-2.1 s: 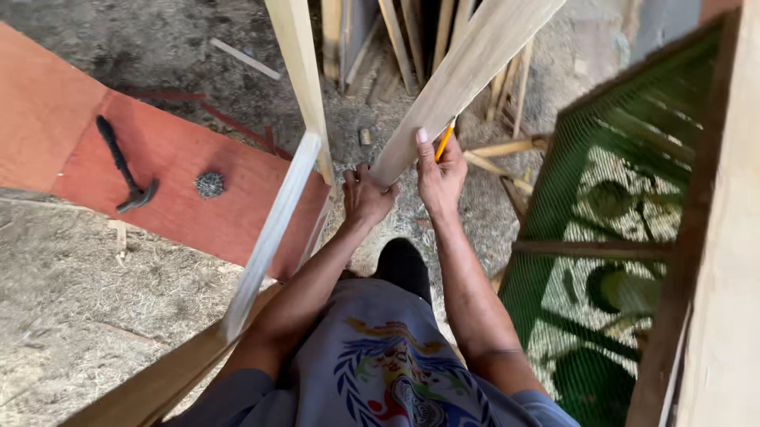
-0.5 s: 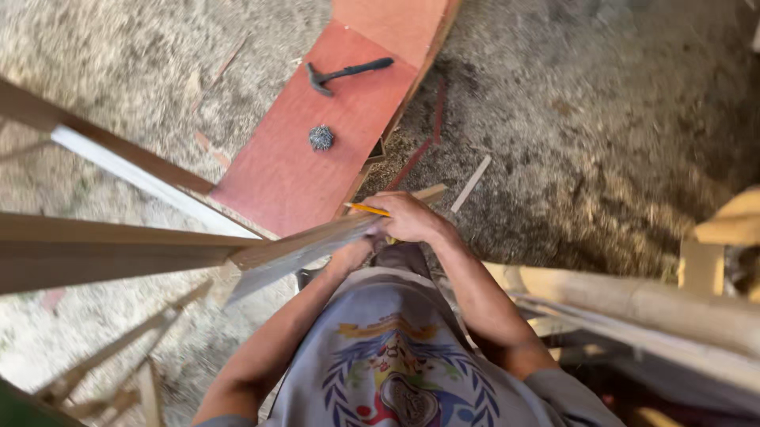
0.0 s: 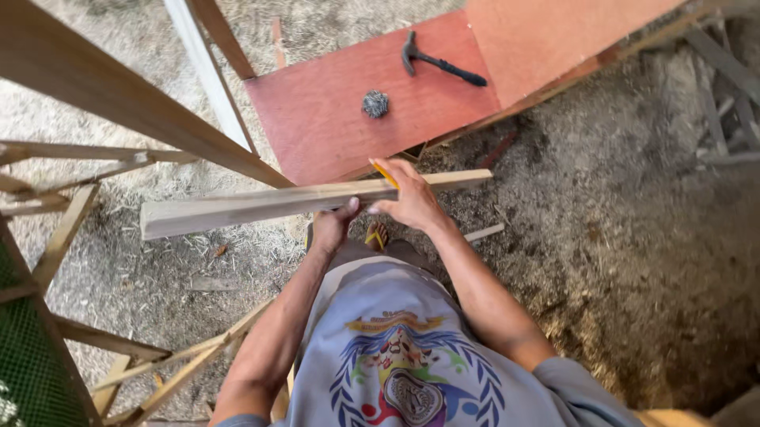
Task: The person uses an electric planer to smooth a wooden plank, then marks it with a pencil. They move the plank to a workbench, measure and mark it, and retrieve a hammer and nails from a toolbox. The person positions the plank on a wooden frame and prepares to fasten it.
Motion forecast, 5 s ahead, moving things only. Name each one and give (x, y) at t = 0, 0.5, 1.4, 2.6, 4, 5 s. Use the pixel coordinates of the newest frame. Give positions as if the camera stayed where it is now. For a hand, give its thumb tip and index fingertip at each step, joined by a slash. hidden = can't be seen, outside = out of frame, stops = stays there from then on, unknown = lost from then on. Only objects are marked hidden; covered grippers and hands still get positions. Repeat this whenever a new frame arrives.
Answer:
pale wooden plank: (338, 195) (361, 183) (385, 154) (387, 149) (389, 153) (374, 164)
yellow pencil: (385, 174) (377, 169) (398, 140) (427, 117) (427, 125) (301, 153)
left hand: (354, 201)/(350, 189) (263, 203)/(272, 199) (302, 196)/(302, 192) (305, 188)/(286, 182) stops
right hand: (373, 209)/(377, 165) (383, 182)/(380, 168) (407, 150)/(399, 140) (413, 137)/(422, 122) (408, 142)/(419, 128) (297, 160)/(298, 153)

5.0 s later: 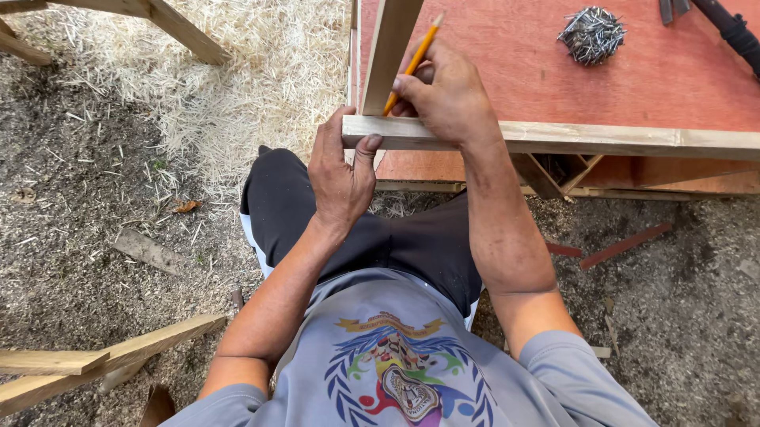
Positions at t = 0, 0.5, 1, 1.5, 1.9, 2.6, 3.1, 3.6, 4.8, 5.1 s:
pale wooden plank: (570, 139) (564, 141) (561, 139) (562, 141) (560, 141) (578, 140) (254, 97) hidden hidden hidden
yellow pencil: (412, 66) (410, 68) (405, 65) (401, 69) (449, 56) (436, 139) (272, 64) hidden hidden hidden
left hand: (378, 134)/(351, 105) (378, 135)/(350, 106) (376, 136)/(350, 107) (375, 136)/(349, 108) (375, 137)/(349, 111) (366, 135)/(343, 118) outside unknown
right hand: (399, 75)/(405, 65) (397, 78)/(395, 74) (384, 82)/(383, 78) (382, 85)/(381, 81) (457, 27)/(445, 47) (417, 157)/(457, 136) (209, 90)/(279, 72) unknown

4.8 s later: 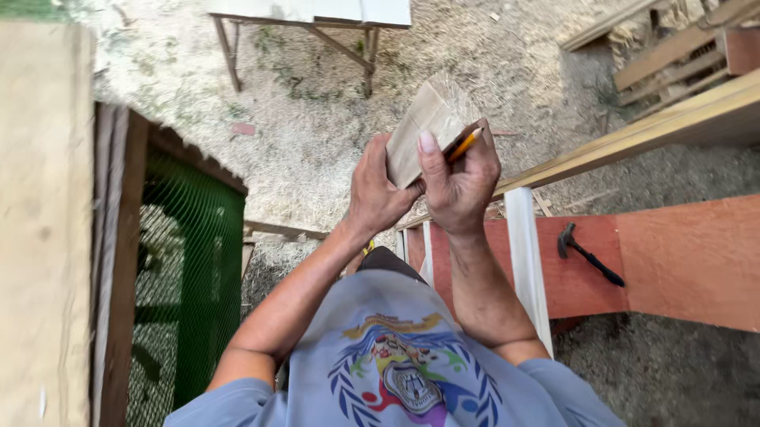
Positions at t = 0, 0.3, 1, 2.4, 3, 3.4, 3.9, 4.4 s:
pale wooden plank: (418, 142) (451, 58) outside outside outside outside stops
yellow pencil: (464, 145) (490, 57) outside outside outside outside outside outside
left hand: (427, 175)/(400, 134) (457, 91)/(439, 37) outside outside outside outside stops
right hand: (425, 139)/(435, 136) (454, 48)/(465, 35) outside outside outside outside outside outside

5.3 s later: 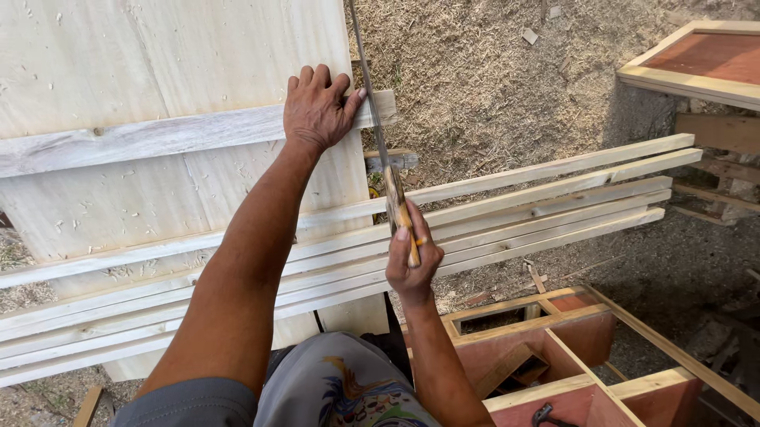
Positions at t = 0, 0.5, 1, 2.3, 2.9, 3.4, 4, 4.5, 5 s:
pale wooden plank: (180, 133) (180, 133) (183, 133) (182, 129) (184, 137) (181, 139) (176, 141) (177, 139) (166, 142)
yellow pencil: (419, 242) (411, 241) (394, 188) (415, 277) (405, 218) (400, 197) (400, 224) (406, 240) (414, 269)
hand saw with wooden handle: (376, 125) (376, 123) (367, 96) (381, 159) (374, 113) (371, 98) (375, 119) (379, 134) (384, 155)
right hand: (404, 223)/(407, 194) (400, 220)/(405, 192) (384, 181)/(392, 151) (400, 255)/(406, 224) (396, 207)/(400, 182) (390, 191)/(393, 167) (391, 211)/(399, 184) (394, 217)/(400, 192) (400, 240)/(405, 213)

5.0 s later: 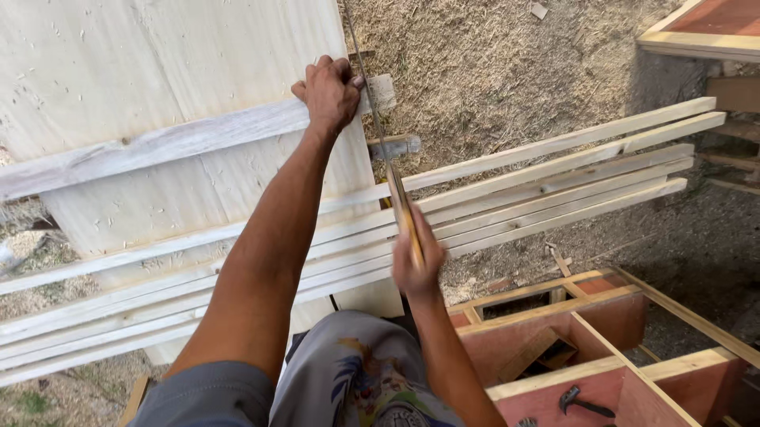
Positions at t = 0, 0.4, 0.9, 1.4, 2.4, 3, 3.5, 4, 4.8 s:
yellow pencil: (418, 247) (401, 160) (409, 200) (420, 235) (434, 284) (417, 214) (403, 152) (390, 109) (426, 251)
hand saw with wooden handle: (382, 136) (370, 86) (378, 105) (384, 130) (391, 168) (377, 114) (367, 74) (363, 60) (385, 144)
right hand: (403, 219)/(407, 192) (386, 160)/(389, 149) (391, 176)/(394, 164) (401, 207)/(405, 183) (413, 245)/(421, 217) (397, 195)/(404, 177) (390, 164)/(392, 149) (379, 132)/(380, 139) (408, 226)/(413, 202)

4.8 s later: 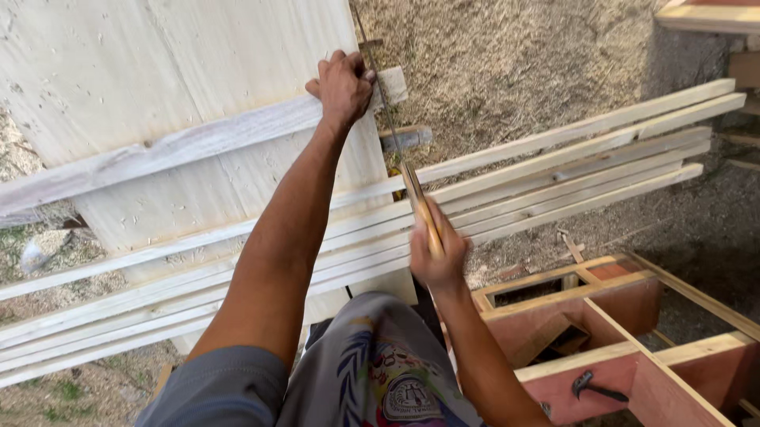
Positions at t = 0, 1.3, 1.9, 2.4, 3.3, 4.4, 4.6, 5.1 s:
pale wooden plank: (190, 145) (194, 145) (201, 147) (202, 146) (192, 151) (135, 225) (126, 241) (128, 275)
yellow pencil: (437, 241) (447, 260) (447, 259) (456, 262) (404, 112) (330, 260) (309, 248) (240, 207)
hand saw with wooden handle: (395, 136) (403, 162) (404, 160) (410, 170) (374, 70) (305, 160) (302, 142) (278, 188)
left hand: (369, 74)/(364, 76) (374, 74)/(365, 74) (374, 75)/(366, 78) (373, 74)/(365, 76) (370, 74)/(362, 77) (275, 234)/(280, 206) (285, 270)/(287, 241) (291, 301)/(282, 280)
right hand: (419, 217)/(424, 193) (425, 235)/(433, 205) (427, 230)/(432, 202) (432, 242)/(438, 216) (389, 115)/(385, 115) (344, 247)/(328, 222) (330, 221)/(324, 191) (299, 266)/(301, 266)

